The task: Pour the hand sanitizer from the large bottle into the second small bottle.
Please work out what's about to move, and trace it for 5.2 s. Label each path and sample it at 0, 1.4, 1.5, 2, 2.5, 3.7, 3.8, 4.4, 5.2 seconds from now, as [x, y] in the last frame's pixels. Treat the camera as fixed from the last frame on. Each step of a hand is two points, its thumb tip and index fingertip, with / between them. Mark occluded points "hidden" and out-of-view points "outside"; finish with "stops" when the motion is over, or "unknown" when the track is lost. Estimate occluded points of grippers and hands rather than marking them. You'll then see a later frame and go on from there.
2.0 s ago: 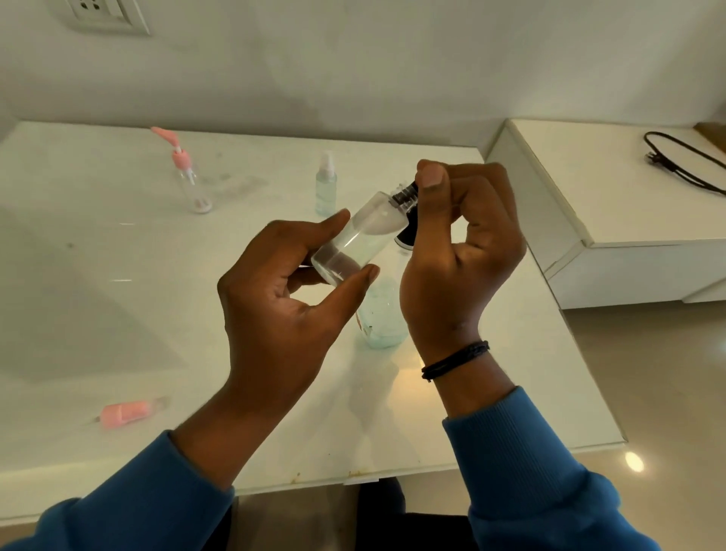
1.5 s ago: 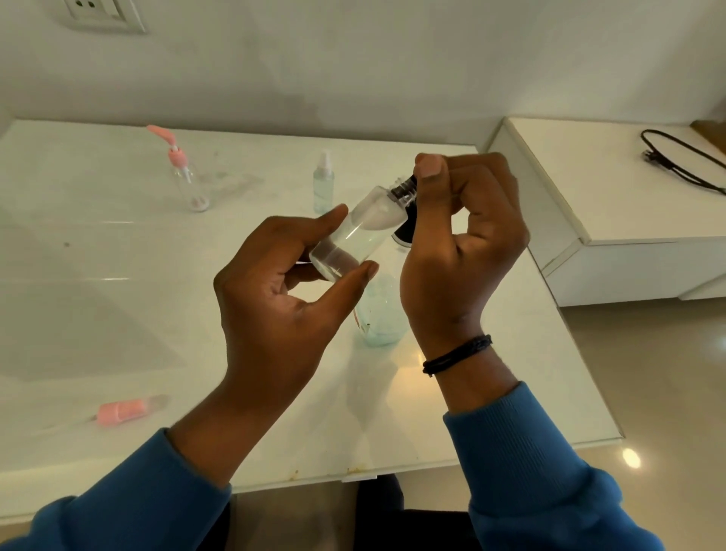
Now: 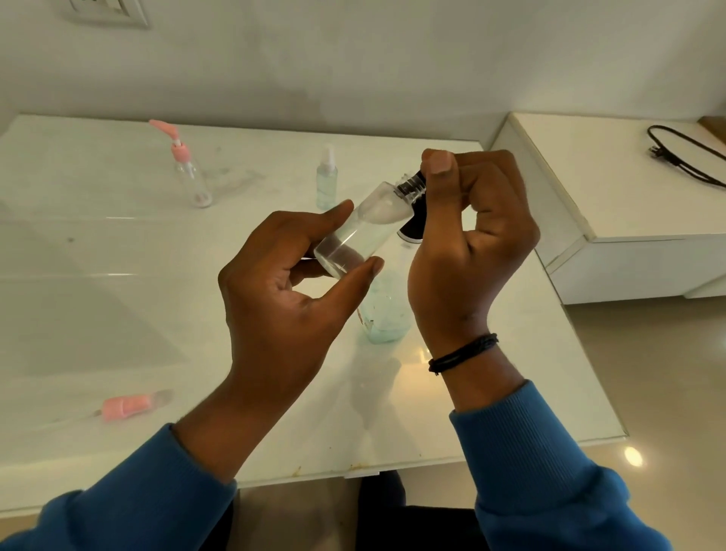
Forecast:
small clear plastic bottle: [365, 228] [365, 230] [361, 229] [364, 228] [361, 230] [358, 227] [358, 228] [325, 227] [266, 187]
left hand: [373, 257]/[340, 210] [372, 258]/[339, 213] [371, 258]/[337, 213] [373, 256]/[340, 213] [371, 257]/[338, 213] [366, 255]/[335, 212] [366, 256]/[334, 213] [339, 257]/[301, 218] [276, 216]/[265, 183]
right hand: [449, 161]/[430, 190] [448, 163]/[425, 193] [447, 165]/[426, 192] [447, 159]/[433, 186] [447, 163]/[431, 188] [452, 157]/[431, 190] [454, 158]/[433, 191] [452, 158]/[434, 187] [445, 159]/[440, 172]

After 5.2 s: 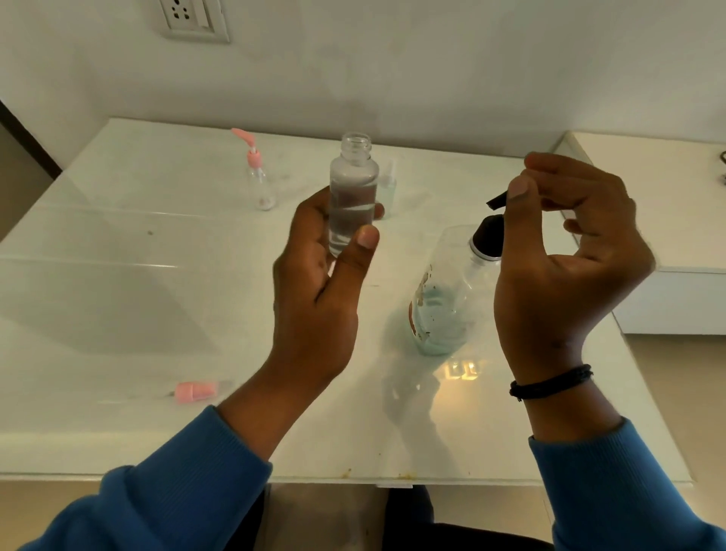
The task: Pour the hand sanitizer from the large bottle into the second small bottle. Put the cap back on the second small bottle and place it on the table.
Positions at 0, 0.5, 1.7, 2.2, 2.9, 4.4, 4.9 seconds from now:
small clear plastic bottle: [353, 198] [237, 156] [167, 180] [173, 181] [124, 59] hidden hidden
pink spray cap with tube: [196, 391] hidden [194, 393] [215, 351] [368, 122] hidden hidden
left hand: [361, 226]/[350, 194] [264, 181]/[241, 160] [198, 204]/[180, 192] [204, 203]/[185, 192] [181, 119]/[136, 70] unknown
right hand: [535, 181]/[525, 193] [380, 227]/[372, 230] [187, 400]/[185, 374] [213, 360]/[209, 344] [352, 159]/[361, 107] unknown

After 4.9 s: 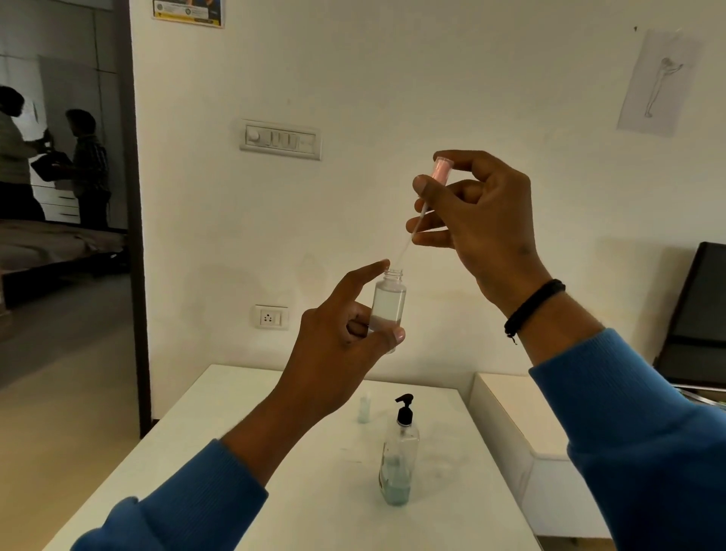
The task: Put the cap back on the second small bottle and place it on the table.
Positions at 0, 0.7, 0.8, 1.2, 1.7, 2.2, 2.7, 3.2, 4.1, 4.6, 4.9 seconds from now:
small clear plastic bottle: [387, 310] [389, 301] [389, 302] [390, 305] [383, 303] [382, 302] [394, 297] [398, 297] stops
pink spray cap with tube: [439, 174] [417, 193] [414, 200] [405, 230] [394, 250] [391, 249] [403, 243] [409, 246] stops
left hand: [403, 327]/[385, 262] [406, 319]/[387, 255] [406, 318]/[387, 254] [407, 319]/[391, 258] [401, 318]/[381, 269] [399, 317]/[378, 267] [412, 311]/[390, 261] [417, 313]/[396, 264] [422, 319]/[401, 266] stops
right hand: [421, 178]/[436, 157] [400, 203]/[415, 175] [399, 209]/[413, 178] [390, 234]/[400, 208] [391, 244]/[396, 224] [389, 251]/[394, 224] [400, 241]/[406, 223] [406, 239]/[411, 226] [398, 245]/[413, 231] [397, 247]/[412, 235] [401, 252]/[411, 231]

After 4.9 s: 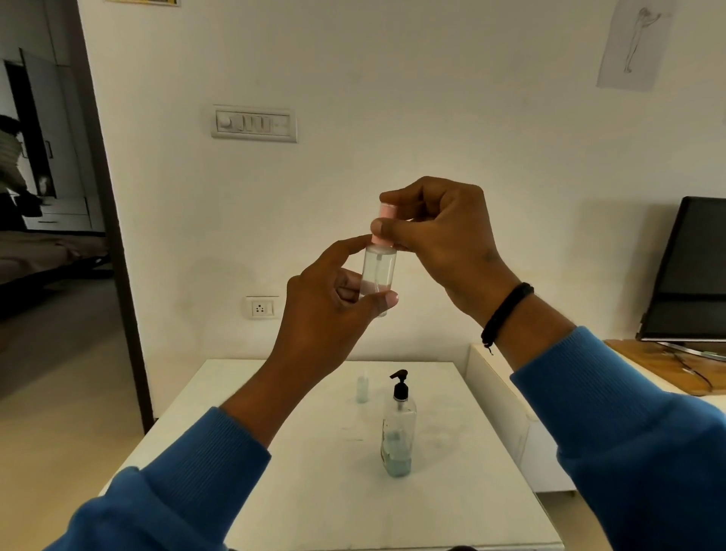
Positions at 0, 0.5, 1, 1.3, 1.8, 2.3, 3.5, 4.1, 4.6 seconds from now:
small clear plastic bottle: [377, 276] [377, 278] [375, 284] [371, 285] [368, 295] [367, 301] [329, 407] [325, 387] [325, 384]
pink spray cap with tube: [385, 224] [385, 226] [383, 231] [379, 236] [373, 246] [372, 253] [331, 390] [325, 375] [326, 373]
left hand: [399, 292]/[373, 241] [400, 292]/[370, 243] [399, 300]/[369, 250] [396, 303]/[365, 256] [390, 311]/[363, 264] [389, 316]/[362, 272] [336, 405]/[330, 394] [328, 386]/[322, 383] [321, 390]/[320, 384]
right hand: [375, 225]/[384, 203] [360, 230]/[382, 208] [362, 234]/[382, 215] [365, 241]/[377, 220] [363, 251]/[369, 229] [360, 257]/[368, 235] [329, 392]/[329, 393] [326, 375]/[324, 378] [326, 380]/[336, 373]

